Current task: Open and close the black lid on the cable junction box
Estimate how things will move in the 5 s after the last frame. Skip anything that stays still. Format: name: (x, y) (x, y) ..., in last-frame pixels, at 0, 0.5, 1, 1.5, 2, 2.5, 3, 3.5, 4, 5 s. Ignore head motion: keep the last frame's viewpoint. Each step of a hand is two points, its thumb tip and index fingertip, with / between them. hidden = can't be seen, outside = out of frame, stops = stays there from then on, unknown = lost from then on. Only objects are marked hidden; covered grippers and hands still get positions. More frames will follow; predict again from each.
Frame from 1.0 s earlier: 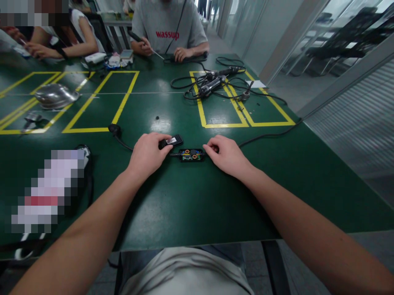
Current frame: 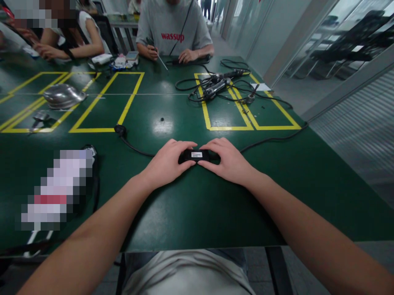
black lid with white label: (197, 155) (182, 141) (182, 141) (181, 141) (199, 156) stops
left hand: (191, 161)/(197, 148) (173, 145)/(172, 133) (179, 145)/(171, 160) (179, 148)/(177, 137) (190, 161)/(199, 154) (191, 163)/(198, 157) (190, 164)/(197, 152) stops
right hand: (198, 162)/(197, 154) (208, 149)/(218, 161) (206, 150)/(219, 159) (205, 152)/(216, 160) (213, 145)/(207, 146) (203, 151)/(206, 154) (206, 150)/(205, 153) (204, 152)/(204, 155) stops

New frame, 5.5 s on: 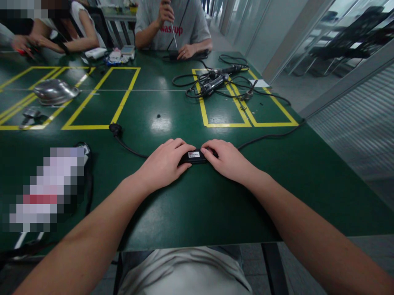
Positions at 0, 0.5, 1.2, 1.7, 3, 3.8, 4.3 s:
black lid with white label: (195, 155) (195, 154) (181, 139) (177, 141) (185, 138) (195, 156) (194, 155)
left hand: (187, 163)/(194, 152) (189, 163)/(193, 153) (177, 146)/(180, 136) (177, 145)/(170, 156) (184, 144)/(183, 136) (193, 163)/(198, 153) (193, 164)/(197, 154)
right hand: (202, 150)/(199, 154) (194, 163)/(195, 154) (204, 152)/(201, 150) (205, 148)/(213, 160) (207, 145)/(202, 141) (199, 151)/(198, 156) (198, 153)/(195, 154)

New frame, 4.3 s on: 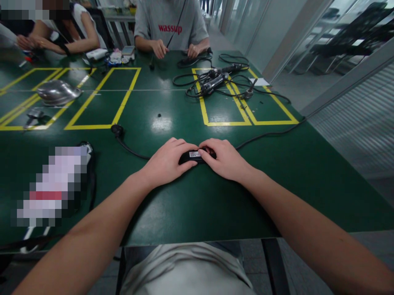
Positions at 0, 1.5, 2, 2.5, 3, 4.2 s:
black lid with white label: (195, 154) (182, 141) (182, 141) (183, 141) (197, 155) (197, 156)
left hand: (194, 162)/(198, 153) (183, 148)/(172, 159) (183, 150)/(174, 160) (179, 145)/(182, 140) (192, 162)/(199, 154) (192, 163)/(197, 152)
right hand: (198, 152)/(196, 153) (202, 150)/(213, 159) (201, 150)/(212, 158) (208, 145)/(209, 155) (202, 147)/(203, 150) (199, 152)/(197, 153)

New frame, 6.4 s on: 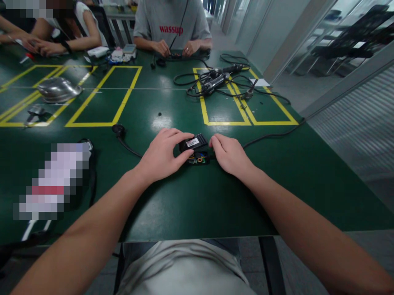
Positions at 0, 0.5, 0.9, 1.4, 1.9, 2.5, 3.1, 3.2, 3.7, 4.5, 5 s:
black lid with white label: (193, 143) (198, 154) (197, 155) (197, 155) (193, 152) (192, 153) (193, 152) (192, 152) (194, 148) (194, 152) (192, 157)
left hand: (190, 150)/(193, 139) (193, 163)/(200, 153) (190, 164)/(198, 152) (190, 164)/(196, 149) (185, 160)/(191, 150) (185, 161)/(190, 151) (187, 159)/(190, 152) (186, 159)/(189, 151) (185, 156)/(187, 151) (184, 155)/(184, 155) (183, 163)/(191, 153)
right hand: (210, 138)/(211, 150) (201, 145)/(205, 152) (200, 147)/(202, 155) (194, 156)/(196, 155) (197, 162)/(194, 150) (193, 161)/(192, 151) (191, 161)/(189, 151) (192, 161)/(189, 151) (190, 156)/(193, 150) (190, 160)/(191, 152) (189, 164)/(188, 150)

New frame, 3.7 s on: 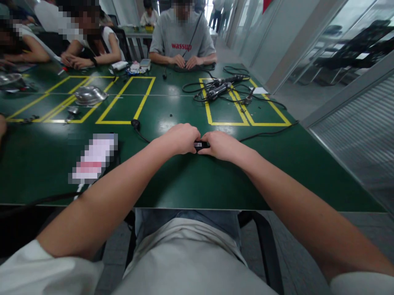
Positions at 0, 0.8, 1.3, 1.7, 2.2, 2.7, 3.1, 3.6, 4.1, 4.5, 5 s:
black lid with white label: (199, 145) (199, 148) (198, 152) (197, 150) (197, 150) (197, 150) (198, 149) (187, 138) stops
left hand: (192, 150)/(194, 147) (191, 149)/(191, 150) (190, 157)/(197, 148) (194, 155)/(197, 146) (195, 153)/(195, 150) (193, 152)/(196, 148) (198, 152)/(200, 145) (183, 140)/(184, 135) (188, 143)/(181, 153) (188, 144)/(180, 155) (184, 143)/(186, 136)
right hand: (196, 152)/(199, 147) (196, 155)/(197, 149) (195, 158)/(194, 147) (196, 155)/(193, 149) (194, 155)/(195, 151) (195, 154)/(195, 149) (199, 153)/(196, 147) (207, 144)/(211, 154) (206, 143)/(216, 154) (205, 145)/(215, 157) (205, 146)/(213, 156)

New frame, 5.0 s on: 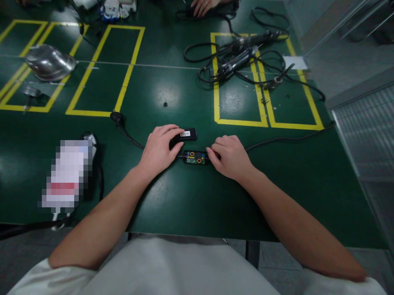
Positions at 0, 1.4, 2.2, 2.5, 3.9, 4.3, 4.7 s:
black lid with white label: (185, 134) (196, 152) (183, 135) (183, 135) (187, 137) (183, 137) (184, 137)
left hand: (180, 143)/(184, 133) (190, 160)/(197, 146) (176, 146)/(167, 156) (178, 148)/(169, 154) (181, 142)/(186, 131) (174, 138)/(177, 136) (178, 144)/(169, 153)
right hand: (205, 149)/(213, 160) (198, 161)/(198, 149) (210, 145)/(219, 159) (209, 147)/(219, 160) (214, 145)/(214, 156) (211, 144)/(217, 158) (209, 145)/(220, 159)

